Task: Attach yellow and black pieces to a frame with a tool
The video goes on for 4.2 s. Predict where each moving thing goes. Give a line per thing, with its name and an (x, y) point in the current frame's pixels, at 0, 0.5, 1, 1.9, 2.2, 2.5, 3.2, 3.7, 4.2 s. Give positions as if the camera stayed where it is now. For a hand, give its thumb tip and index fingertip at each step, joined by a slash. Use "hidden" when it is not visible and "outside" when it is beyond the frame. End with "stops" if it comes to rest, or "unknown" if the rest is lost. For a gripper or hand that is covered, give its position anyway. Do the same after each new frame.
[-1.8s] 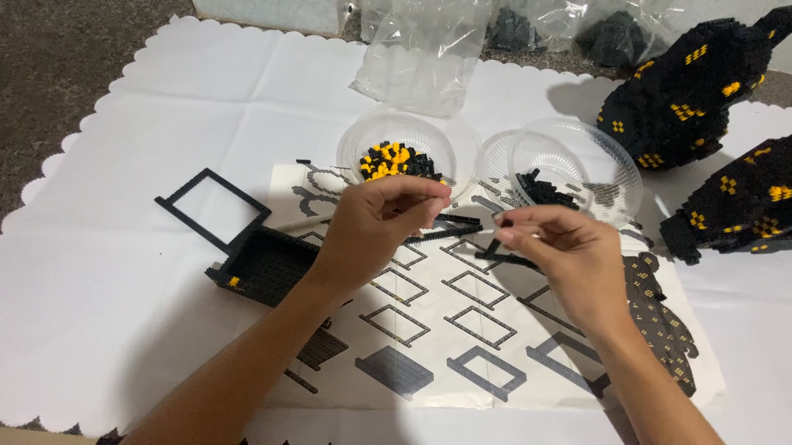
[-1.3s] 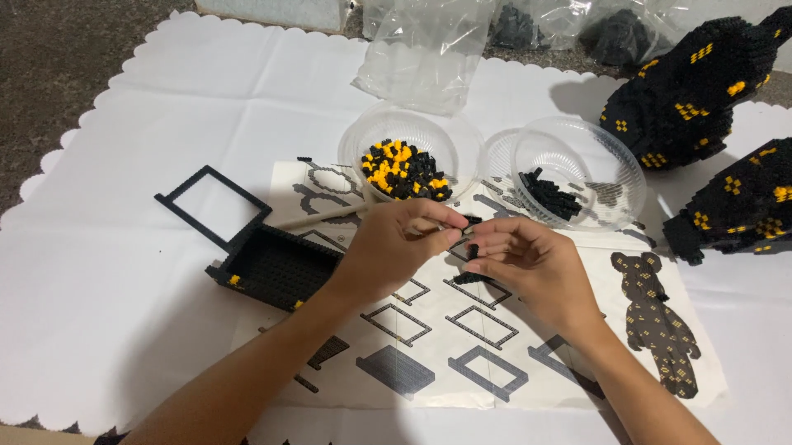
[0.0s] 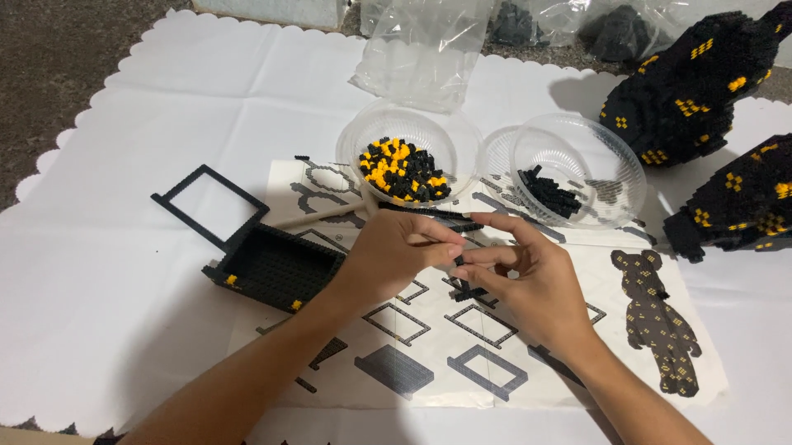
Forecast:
L-shaped black brick frame: (465, 289) (466, 291) (462, 289) (448, 292) (450, 290) (451, 295) (471, 300) (464, 300) (464, 293)
small white mallet: (328, 214) (328, 214) (328, 214) (353, 194) (439, 237) (443, 265) (455, 267) (445, 264) (452, 249)
left hand: (456, 254)/(459, 245) (457, 250)/(459, 242) (464, 254)/(464, 233) (340, 212)/(341, 208) (415, 225)/(427, 236) (424, 256)/(427, 265) (441, 266)/(440, 267) (433, 260)/(441, 265) (435, 248)/(443, 249)
right hand: (458, 280)/(465, 223) (459, 280)/(468, 224) (454, 284)/(486, 206) (445, 316)/(448, 229) (447, 323)/(447, 228) (445, 325)/(455, 224) (463, 329)/(470, 218) (457, 327)/(462, 221) (465, 327)/(468, 232)

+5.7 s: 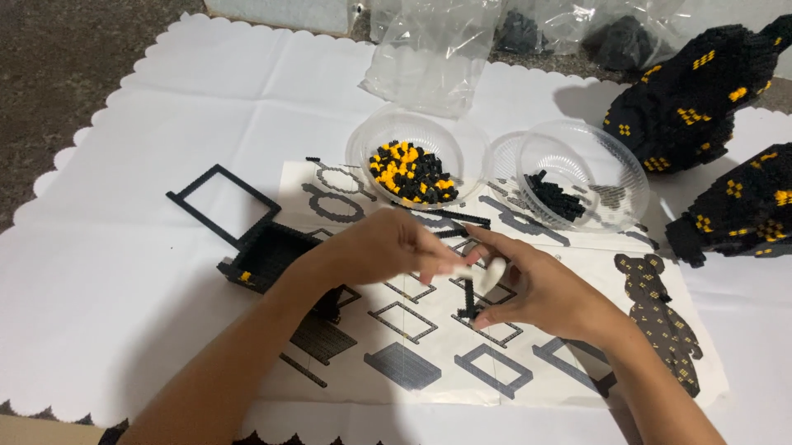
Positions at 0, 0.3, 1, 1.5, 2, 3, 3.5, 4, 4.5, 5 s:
small white mallet: (463, 272) (452, 261) (465, 273) (450, 287) (464, 266) (463, 277) (450, 259) (464, 251) (450, 241) (405, 223)
left hand: (449, 267)/(458, 263) (439, 258)/(451, 258) (451, 270)/(463, 265) (440, 288)/(451, 286) (450, 262)/(459, 259) (447, 275)/(455, 271) (439, 256)/(447, 253) (449, 248)/(458, 242) (429, 236)/(439, 233) (392, 222)/(395, 212)
right hand: (465, 330)/(468, 234) (463, 334)/(467, 235) (461, 330)/(465, 234) (463, 329)/(465, 234) (470, 331)/(473, 235) (461, 330)/(463, 233) (462, 329)/(467, 233) (471, 326)/(473, 236) (466, 325)/(465, 232) (471, 312)/(463, 219)

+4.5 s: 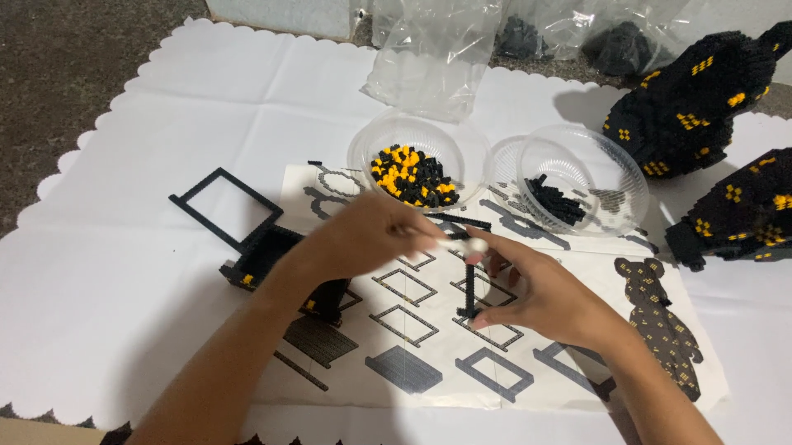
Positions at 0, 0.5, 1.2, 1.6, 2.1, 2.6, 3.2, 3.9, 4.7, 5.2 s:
L-shaped black brick frame: (470, 295) (462, 293) (484, 308) (469, 285) (494, 293) (494, 298) (459, 227) (440, 232) (439, 251) (446, 267)
small white mallet: (450, 244) (405, 226) (371, 232) stops
left hand: (430, 238)/(439, 236) (393, 224)/(396, 215) (475, 311)/(470, 264) (461, 294)/(480, 226) (480, 277)/(472, 232) (482, 284)/(476, 239) (442, 207)/(437, 188) (431, 184)/(432, 177) (431, 197)/(434, 180) (450, 220)/(452, 206)
right hand: (466, 327)/(466, 234) (472, 314)/(464, 222) (503, 250)/(503, 216) (484, 269)/(480, 229) (503, 254)/(497, 223) (507, 249)/(504, 222) (515, 241)/(515, 215) (506, 252)/(508, 224) (569, 199)/(562, 193) (549, 234)/(559, 195)

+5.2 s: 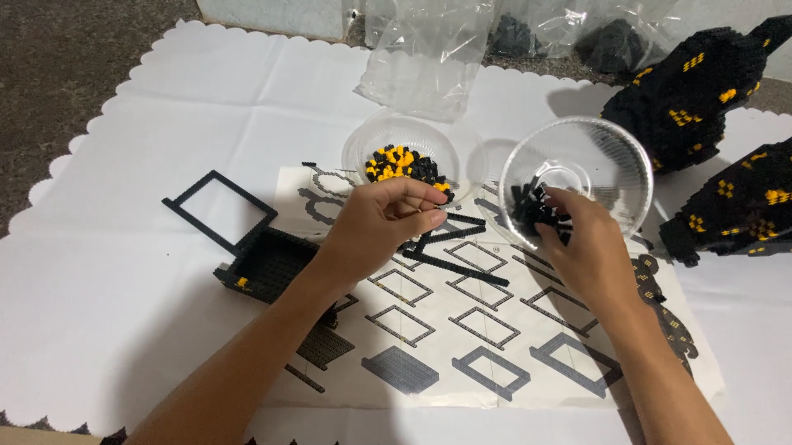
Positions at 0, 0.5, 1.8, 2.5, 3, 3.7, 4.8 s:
L-shaped black brick frame: (439, 262) (439, 263) (423, 290) (428, 294) (427, 291) (443, 299) (446, 304)
small black brick: hidden hidden (558, 188) (510, 214) (523, 204) (481, 234) (482, 237)
left hand: (442, 215)/(444, 202) (441, 217)/(443, 206) (444, 226)/(461, 219) (454, 235)/(458, 216) (450, 230)/(455, 214) (469, 236)/(471, 216) (472, 246)/(471, 220)
right hand: (542, 229)/(550, 190) (549, 224)/(544, 201) (552, 198)/(555, 180) (508, 232)/(514, 205) (524, 218)/(527, 198) (486, 253)/(486, 228) (485, 251)/(485, 227)

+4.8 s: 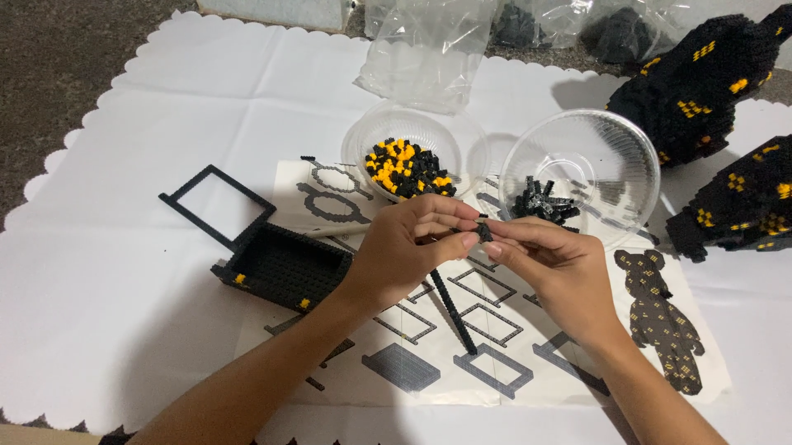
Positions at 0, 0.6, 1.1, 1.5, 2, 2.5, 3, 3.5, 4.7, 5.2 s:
L-shaped black brick frame: (447, 300) (447, 301) (447, 303) (448, 305) (450, 308) (461, 302) (471, 298) (481, 288) (464, 310) (450, 294)
small white mallet: (340, 230) (340, 230) (340, 230) (340, 230) (340, 230) (340, 230) (340, 230) (340, 230) (396, 219) (435, 240)
small black brick: (484, 232) (484, 234) (484, 235) (484, 237) (484, 237) (485, 234) (484, 239) (484, 235) (463, 254) hidden
left hand: (473, 241)/(472, 215) (473, 241)/(474, 217) (473, 242)/(475, 219) (472, 241)/(475, 221) (474, 242)/(472, 227) (475, 240)/(470, 223) (474, 243)/(467, 226) (473, 251)/(464, 225) (387, 224)/(385, 217) (410, 240)/(417, 241)
right hand: (487, 247)/(487, 222) (486, 254)/(485, 225) (487, 255)/(485, 227) (487, 255)/(485, 228) (488, 254)/(483, 234) (492, 250)/(486, 230) (490, 253)/(485, 228) (500, 243)/(494, 220) (474, 264)/(464, 251) (452, 321)/(450, 241)

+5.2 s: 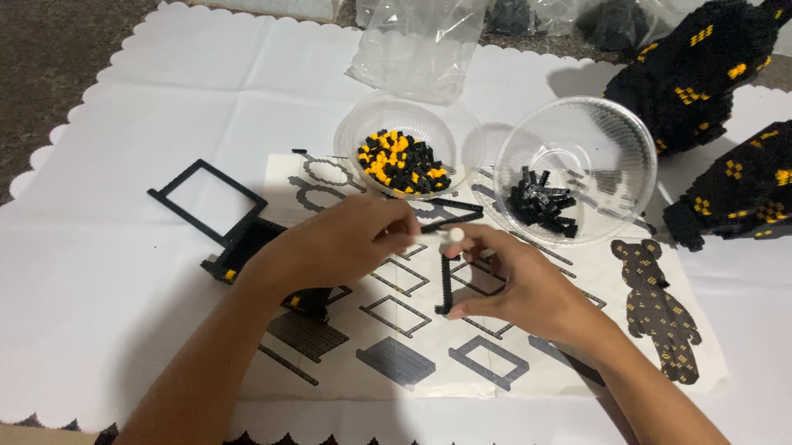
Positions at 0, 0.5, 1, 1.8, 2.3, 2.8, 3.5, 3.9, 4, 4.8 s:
small white mallet: (429, 237) (441, 250) (441, 257) (450, 234) (446, 239) (437, 258) (432, 273) (442, 250) (449, 244) (453, 239)
left hand: (406, 237)/(413, 237) (415, 245)/(417, 258) (417, 248)/(414, 266) (427, 234)/(436, 244) (427, 235)/(432, 246) (419, 251)/(426, 250) (422, 271)/(431, 269) (420, 246)/(423, 252) (433, 240)/(428, 256) (435, 240)/(445, 235)
right hand: (450, 318)/(447, 237) (448, 322)/(458, 225) (454, 317)/(459, 223) (481, 313)/(472, 224) (475, 325)/(467, 227) (476, 327)/(467, 225) (470, 327)/(464, 226) stops

